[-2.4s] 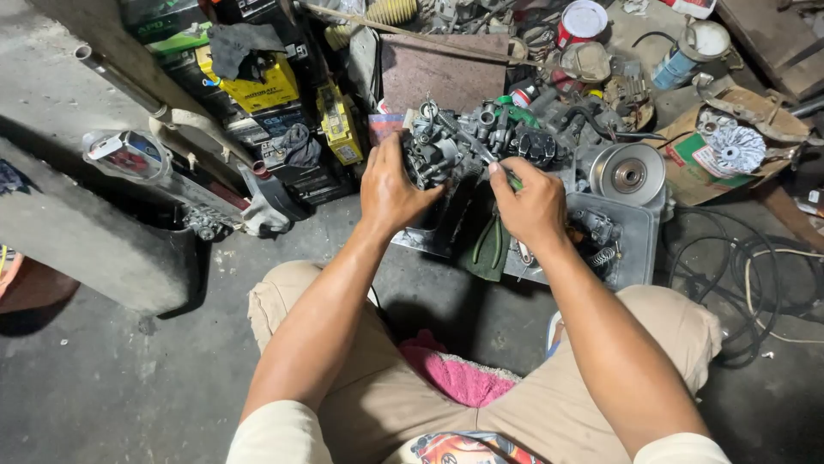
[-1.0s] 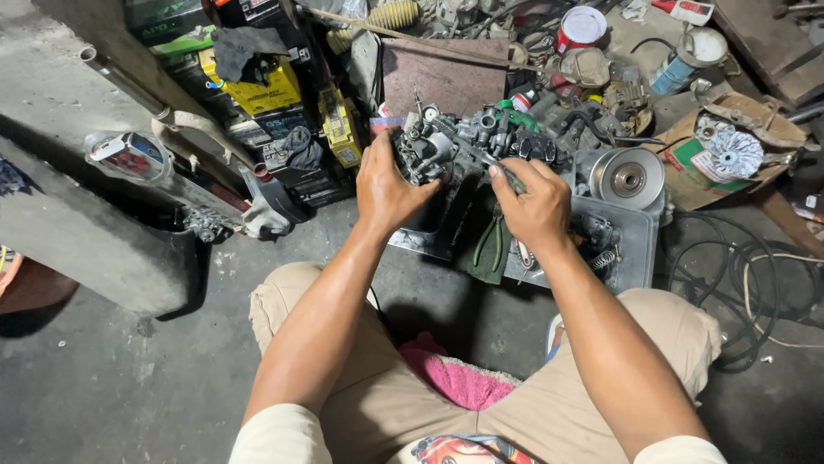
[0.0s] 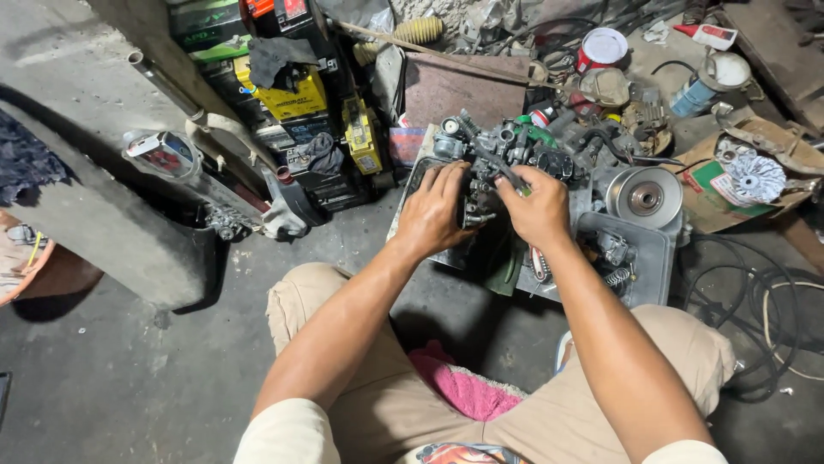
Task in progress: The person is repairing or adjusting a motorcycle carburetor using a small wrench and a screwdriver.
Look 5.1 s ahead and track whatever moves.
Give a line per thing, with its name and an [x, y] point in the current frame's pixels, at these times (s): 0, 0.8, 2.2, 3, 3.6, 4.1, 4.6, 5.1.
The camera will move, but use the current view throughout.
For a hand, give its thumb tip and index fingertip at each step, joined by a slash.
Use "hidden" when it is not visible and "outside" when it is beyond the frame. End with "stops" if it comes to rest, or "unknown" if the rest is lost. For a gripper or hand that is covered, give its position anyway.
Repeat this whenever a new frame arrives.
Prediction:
metal carburetor: [476, 193] [474, 187] [436, 173] [433, 173] [431, 172] [428, 170] [425, 168] [437, 170]
green-handled brush: [502, 169] [504, 168] [498, 186] [483, 220] [489, 208] [498, 184] stops
left hand: [476, 229]/[466, 163] [439, 177]/[447, 200] [421, 152]/[421, 169] [423, 155]/[412, 170] [420, 155]/[409, 170] [422, 159]/[399, 168] [420, 157]/[399, 168] [436, 168]/[405, 169]
right hand: [503, 183]/[508, 178] [508, 177]/[510, 172] [497, 188]/[494, 187] [487, 226]/[495, 224] [498, 211]/[498, 219] [499, 187]/[494, 180] stops

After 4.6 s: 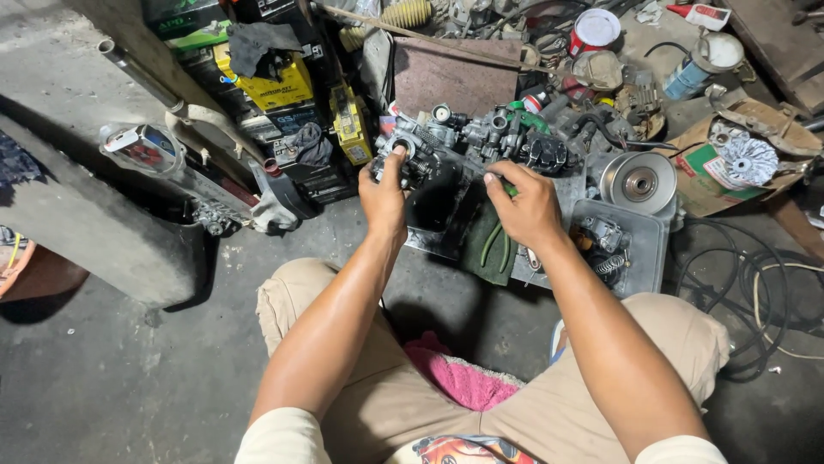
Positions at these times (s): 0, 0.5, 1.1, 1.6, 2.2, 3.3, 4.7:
left hand: [406, 147]/[385, 158] [423, 157]/[392, 160] [418, 158]/[392, 164] [420, 155]/[378, 155] [442, 177]/[386, 138] [438, 183]/[393, 130] [418, 149]/[403, 153]

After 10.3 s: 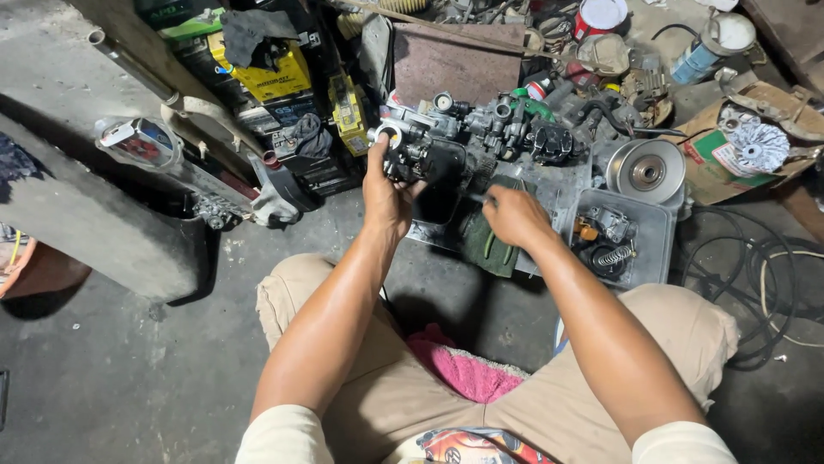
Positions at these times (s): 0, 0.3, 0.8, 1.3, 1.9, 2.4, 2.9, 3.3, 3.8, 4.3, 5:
metal carburetor: [408, 151] [407, 146] [432, 154] [434, 154] [435, 153] [432, 151] [436, 153] [432, 153] [427, 149] [419, 147] [418, 146]
green-handled brush: [485, 198] [507, 154] [496, 163] [494, 162] [499, 158] [506, 156] stops
left hand: [383, 128]/[402, 140] [376, 129]/[404, 144] [404, 132]/[414, 150] [407, 135]/[416, 152] [411, 134]/[413, 146] [404, 134]/[408, 146] [410, 134]/[412, 144] [424, 137]/[416, 145] [433, 149]/[409, 137] [427, 151]/[398, 140] [438, 154]/[395, 132]
right hand: [488, 207]/[489, 202] [512, 161]/[510, 165] [499, 167]/[504, 170] [496, 167]/[501, 170] [502, 159]/[506, 166] [508, 160]/[513, 165] [511, 160]/[516, 164] [506, 163]/[510, 167] [509, 154]/[512, 160] [516, 154]/[518, 160] [510, 160]/[512, 167]

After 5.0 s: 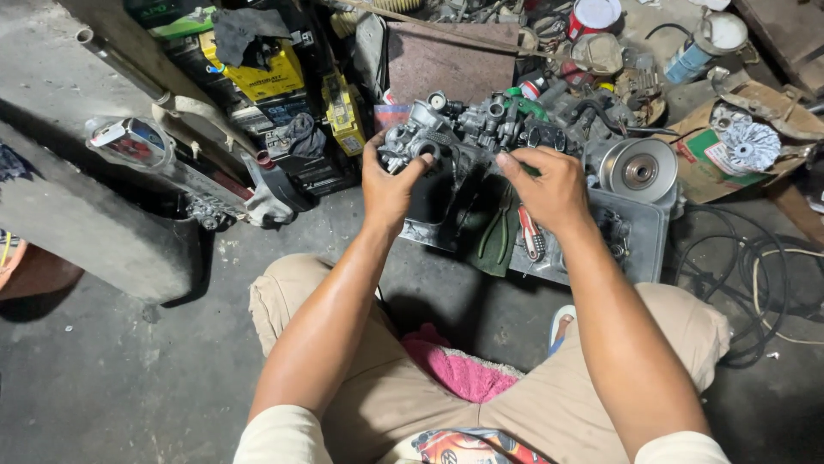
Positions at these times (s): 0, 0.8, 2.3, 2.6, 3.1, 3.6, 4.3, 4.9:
green-handled brush: [502, 156] [504, 156] [511, 152] [480, 202] [478, 207] [463, 207] [475, 202] [519, 147]
left hand: [435, 154]/[391, 132] [405, 133]/[395, 136] [388, 126]/[414, 142] [384, 130]/[424, 144] [387, 126]/[418, 141] [390, 121]/[422, 138] [373, 123]/[412, 139] [380, 117]/[420, 137]
right hand: [507, 160]/[509, 167] [506, 159]/[505, 173] [512, 153]/[515, 163] [488, 211]/[492, 208] [488, 222]/[491, 213] [471, 210]/[477, 209] [484, 204]/[492, 207] [526, 150]/[537, 166]

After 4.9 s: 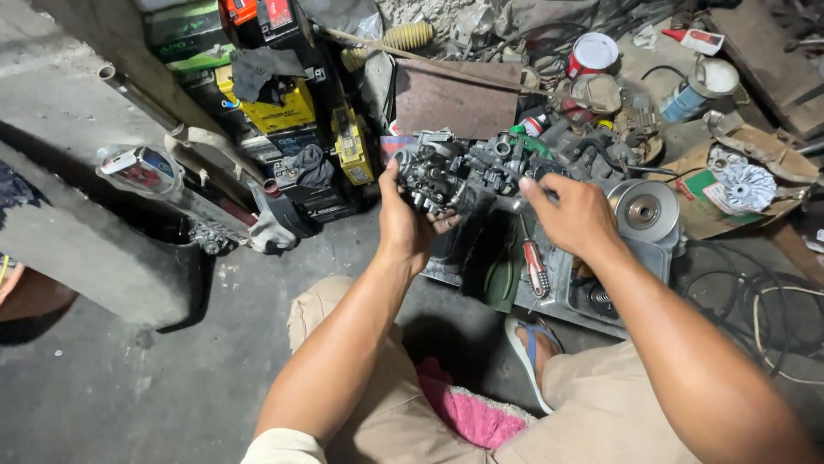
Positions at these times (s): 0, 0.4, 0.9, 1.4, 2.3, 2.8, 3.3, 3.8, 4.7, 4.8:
green-handled brush: [525, 184] [507, 188] [502, 181] [509, 188] [499, 196] [500, 200] [494, 204] [485, 203] [492, 208] [499, 198]
left hand: [393, 155]/[430, 173] [407, 160]/[443, 182] [398, 157]/[437, 179] [398, 161]/[441, 184] [392, 163]/[435, 187] [385, 161]/[432, 183] stops
right hand: [532, 188]/[542, 202] [509, 192]/[520, 195] [503, 186]/[512, 190] [512, 191]/[517, 197] [507, 198]/[512, 205] [508, 204]/[513, 208] [502, 210]/[510, 215] [493, 212]/[498, 228] [502, 211]/[503, 219] [506, 202]/[507, 207]

